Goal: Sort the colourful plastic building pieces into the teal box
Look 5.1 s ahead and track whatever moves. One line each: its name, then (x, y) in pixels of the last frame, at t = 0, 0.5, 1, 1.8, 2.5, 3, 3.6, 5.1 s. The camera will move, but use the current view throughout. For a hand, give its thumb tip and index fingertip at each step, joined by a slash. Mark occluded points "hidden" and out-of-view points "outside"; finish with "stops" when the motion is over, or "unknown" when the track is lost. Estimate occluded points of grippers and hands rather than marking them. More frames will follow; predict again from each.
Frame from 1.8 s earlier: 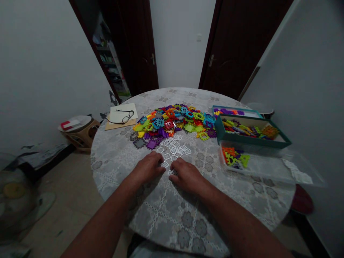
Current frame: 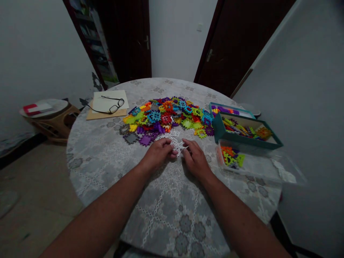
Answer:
stack of white plastic frame pieces: (174, 145) (166, 140) (167, 142) (175, 146) (171, 145) (172, 149) (165, 140) (164, 141)
left hand: (175, 146)/(174, 144) (167, 143)/(167, 136) (169, 146)/(168, 139) (174, 151)/(176, 144) (170, 149)/(169, 141) (175, 152)/(176, 145) (166, 144)/(166, 138) (166, 146)/(169, 141)
right hand: (185, 150)/(180, 140) (183, 149)/(180, 141) (187, 144)/(182, 142) (183, 145)/(180, 144) (189, 149)/(190, 149) (174, 151)/(174, 152) (177, 154)/(177, 150) (181, 148)/(180, 145)

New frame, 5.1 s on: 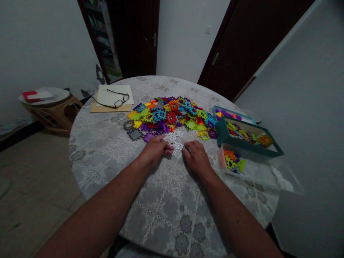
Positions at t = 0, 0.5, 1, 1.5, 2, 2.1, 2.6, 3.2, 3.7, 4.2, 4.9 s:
stack of white plastic frame pieces: (169, 140) (171, 142) (175, 144) (169, 139) (173, 144) (174, 146) (175, 146) (200, 148) (288, 164) (277, 166) (281, 170)
left hand: (170, 145)/(174, 140) (174, 148)/(176, 143) (176, 149)/(177, 146) (172, 144)/(173, 141) (176, 150)/(177, 146) (177, 153)/(179, 148) (182, 153)/(179, 140) (186, 154)/(183, 138) (183, 152)/(180, 143) (181, 150)/(179, 143) unknown
right hand: (185, 149)/(183, 145) (188, 145)/(187, 147) (182, 147)/(181, 143) (183, 148)/(182, 146) (187, 146)/(184, 145) (184, 148)/(181, 146) (177, 151)/(175, 143) (199, 154)/(196, 149) (290, 169)/(283, 163) (287, 172)/(276, 165) (287, 172)/(279, 166)

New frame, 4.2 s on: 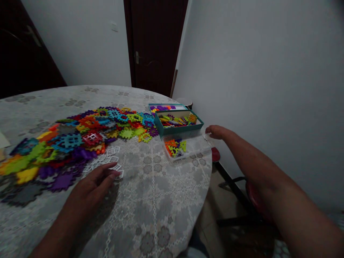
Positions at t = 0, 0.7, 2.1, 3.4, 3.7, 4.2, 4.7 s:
stack of white plastic frame pieces: (206, 135) (208, 136) (210, 142) stops
right hand: (211, 136)/(206, 134) (211, 136)/(207, 134) (175, 171)/(166, 172) (116, 181)/(121, 176) (121, 180)/(120, 176) (117, 180)/(120, 174) (119, 180)/(118, 177)

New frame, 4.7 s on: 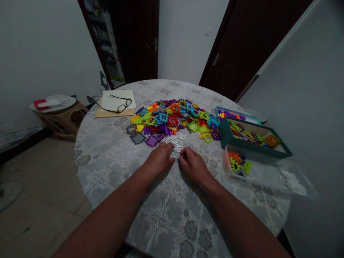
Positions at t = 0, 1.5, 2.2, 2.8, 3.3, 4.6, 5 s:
stack of white plastic frame pieces: (176, 153) (175, 145) (174, 146) (171, 143) (167, 140) (169, 142) (171, 142)
left hand: (172, 159)/(174, 150) (172, 143)/(174, 142) (173, 152)/(176, 145) (172, 149)/(172, 141) (167, 144)/(167, 136) (169, 146)/(170, 139) (170, 149)/(170, 138)
right hand: (181, 158)/(180, 156) (179, 152)/(180, 147) (189, 146)/(187, 148) (183, 148)/(182, 146) (182, 144)/(182, 143) (182, 150)/(180, 146) (179, 141)/(179, 141)

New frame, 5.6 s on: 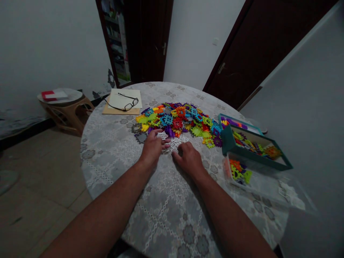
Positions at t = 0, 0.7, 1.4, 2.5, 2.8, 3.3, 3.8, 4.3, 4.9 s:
stack of white plastic frame pieces: (162, 135) (171, 143) (159, 133) (163, 136) (163, 136) (162, 137) (171, 143) (171, 144) (163, 135)
left hand: (164, 140)/(163, 131) (170, 147)/(171, 138) (162, 138)/(161, 128) (165, 137)/(165, 132) (165, 138)/(164, 133) (164, 138)/(164, 133) (171, 144)/(172, 140) (173, 148)/(174, 141) (163, 137)/(164, 131)
right hand: (176, 151)/(178, 150) (179, 147)/(179, 147) (171, 151)/(170, 148) (169, 156)/(168, 152) (169, 155)/(170, 153) (170, 157)/(169, 154) (175, 145)/(173, 145) (175, 147)/(174, 148) (189, 143)/(186, 139)

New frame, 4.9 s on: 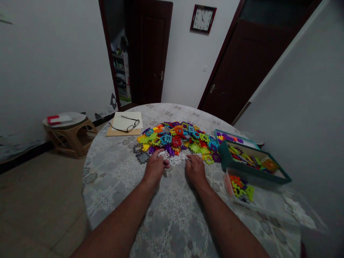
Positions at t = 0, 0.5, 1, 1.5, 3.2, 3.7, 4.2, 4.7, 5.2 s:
stack of white plastic frame pieces: (164, 154) (166, 155) (167, 157) (175, 162) (179, 164) (275, 183) (294, 191) (296, 193) (297, 194)
left hand: (164, 156)/(164, 150) (167, 157)/(166, 151) (168, 158)/(168, 151) (173, 165)/(173, 156) unknown
right hand: (189, 161)/(186, 157) (183, 163)/(181, 160) (185, 162)/(183, 164) (183, 160)/(181, 164) (178, 173)/(180, 167) (276, 186)/(272, 183) (298, 195)/(291, 190) (299, 195)/(294, 190) (303, 198)/(294, 191)

